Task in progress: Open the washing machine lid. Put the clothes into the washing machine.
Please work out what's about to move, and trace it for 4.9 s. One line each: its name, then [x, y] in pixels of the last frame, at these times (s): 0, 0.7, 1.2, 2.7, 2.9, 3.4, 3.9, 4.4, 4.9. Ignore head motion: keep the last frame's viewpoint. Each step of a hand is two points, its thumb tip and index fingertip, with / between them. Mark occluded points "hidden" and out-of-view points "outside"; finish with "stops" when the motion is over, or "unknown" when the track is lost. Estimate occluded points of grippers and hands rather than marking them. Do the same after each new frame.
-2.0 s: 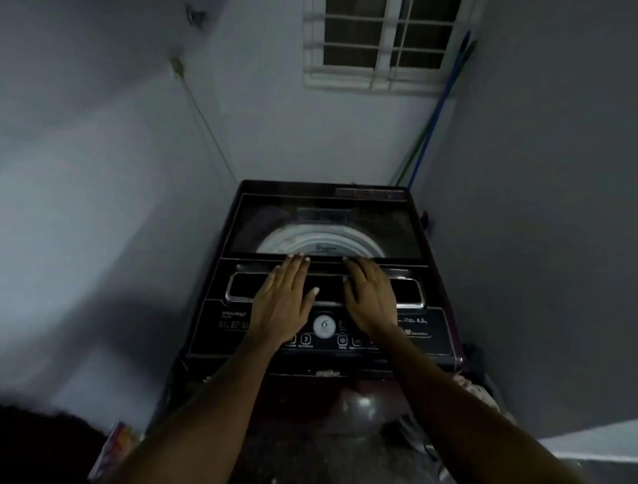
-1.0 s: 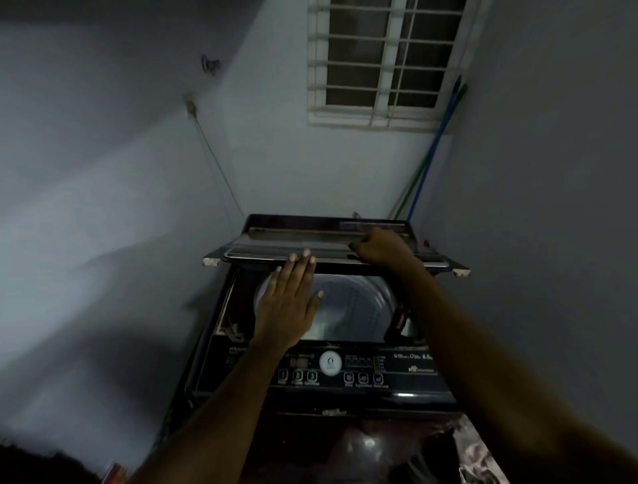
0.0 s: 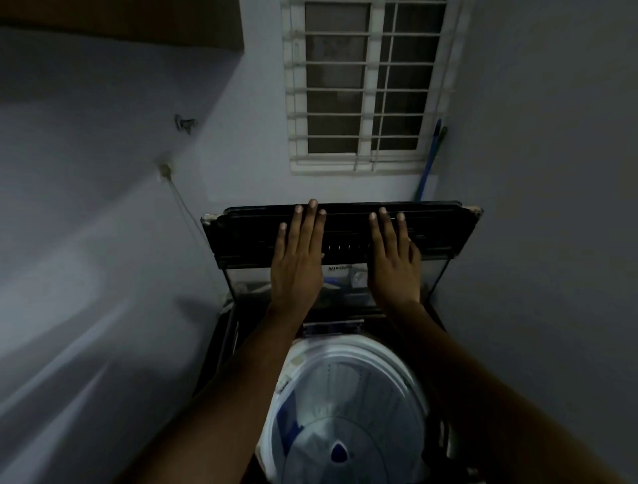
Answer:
black-framed glass washing machine lid: [341, 257] [334, 239] stops
left hand: [321, 254]/[314, 209] [318, 225]/[310, 180] [319, 223]/[310, 180] [435, 429]/[406, 367] [499, 467]/[461, 394] outside outside outside outside
right hand: [378, 264]/[380, 216] [355, 217]/[357, 179] [351, 216]/[355, 179] [486, 421]/[493, 364] [551, 464]/[554, 399] outside outside outside outside

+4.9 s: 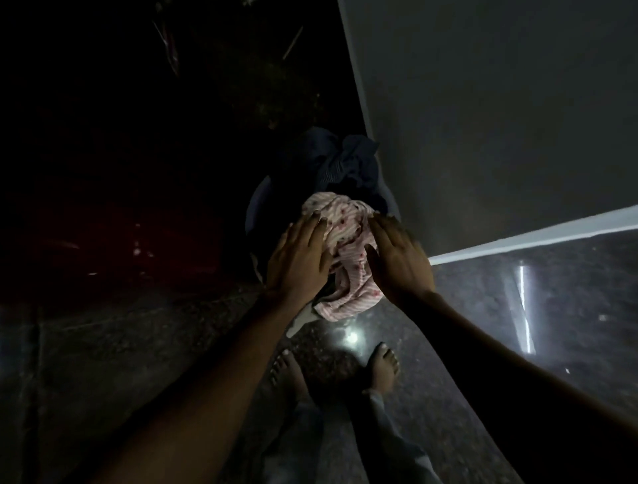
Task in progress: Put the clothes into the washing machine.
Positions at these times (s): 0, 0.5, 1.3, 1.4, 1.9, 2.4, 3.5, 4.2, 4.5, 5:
pink striped patterned garment: [347, 254] [355, 245] hidden hidden hidden hidden hidden hidden outside outside
right hand: [370, 250]/[373, 218] [390, 233]/[383, 215] unknown

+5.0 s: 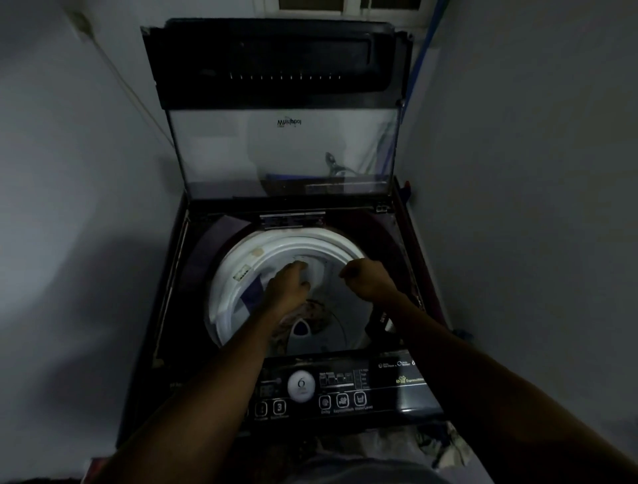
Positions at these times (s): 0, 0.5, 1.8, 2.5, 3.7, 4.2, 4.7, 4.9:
light beige garment: hidden [467, 428] [467, 428] [470, 419] [595, 434] [602, 398] [621, 393] [616, 363]
left hand: [305, 282]/[303, 261] [379, 296]/[381, 270] [538, 422]/[531, 394] [470, 430]/[461, 414] [611, 436]/[579, 380] [624, 394]/outside [593, 442]/[540, 346] [636, 438]/[569, 347]
right hand: [351, 279]/[340, 276] [427, 296]/[414, 291] [577, 430]/[567, 423] [514, 436]/[505, 427] [637, 407]/[635, 410] [602, 408]/[602, 372] outside outside

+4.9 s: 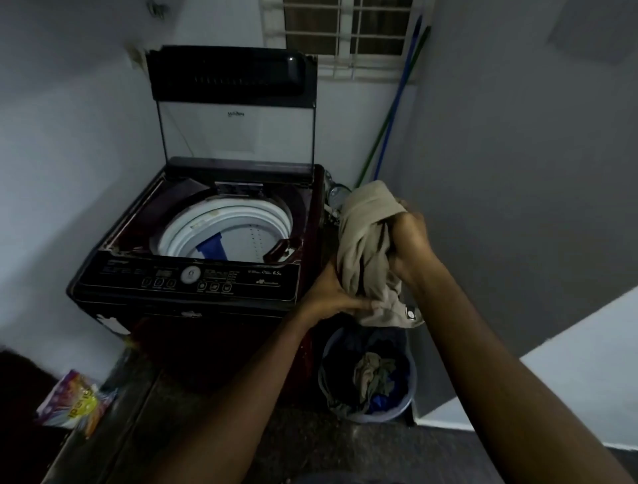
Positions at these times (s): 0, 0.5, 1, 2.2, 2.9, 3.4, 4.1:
light beige garment: [371, 254] [335, 256] [298, 211] [250, 209] [244, 268] stops
left hand: [376, 306]/[358, 252] [308, 227]/[316, 219] [286, 212]/[279, 183] [232, 202]/[232, 193] [239, 231]/[243, 226] [254, 228]/[258, 221] [340, 270]/[343, 254]
right hand: [381, 209]/[376, 202] [387, 281]/[378, 265] [307, 207]/[323, 190] [241, 208]/[256, 193] [261, 232]/[271, 221] [278, 230]/[282, 220] [365, 278]/[365, 265]

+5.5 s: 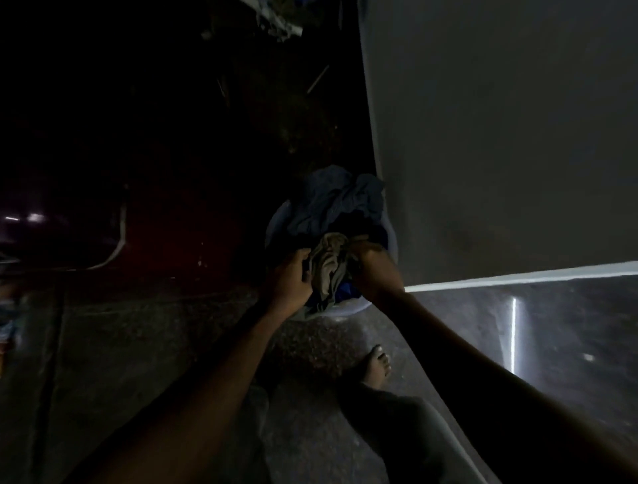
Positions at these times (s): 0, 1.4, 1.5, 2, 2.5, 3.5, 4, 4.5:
khaki-brown garment: [330, 264] [400, 225] [412, 199] [379, 99] hidden hidden hidden outside
left hand: [307, 271]/[307, 249] [330, 281]/[325, 238] [358, 278]/[346, 211] [379, 37]/[389, 28] outside unknown
right hand: [354, 266]/[344, 250] [460, 178]/[452, 164] [473, 146]/[464, 129] outside unknown

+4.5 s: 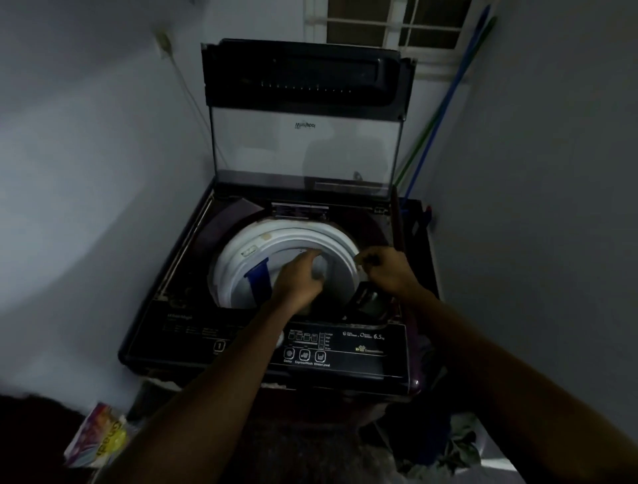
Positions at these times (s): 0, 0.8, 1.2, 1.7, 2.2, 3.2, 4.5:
khaki-brown garment: [337, 270] [364, 320] stops
dark navy garment: [419, 431] [419, 431] [419, 431] [439, 419] [447, 411] [520, 403] [578, 366]
left hand: [323, 275]/[320, 249] [480, 363]/[490, 346] [472, 403]/[469, 383] [431, 445]/[415, 416] [452, 443]/[422, 402] [507, 353]/[505, 333] [529, 277]/[532, 290]
right hand: [366, 263]/[355, 261] [529, 355]/[512, 348] [517, 394]/[504, 386] [451, 428]/[452, 421] [460, 410]/[468, 414] [548, 381]/[545, 342] [595, 305]/[596, 305]

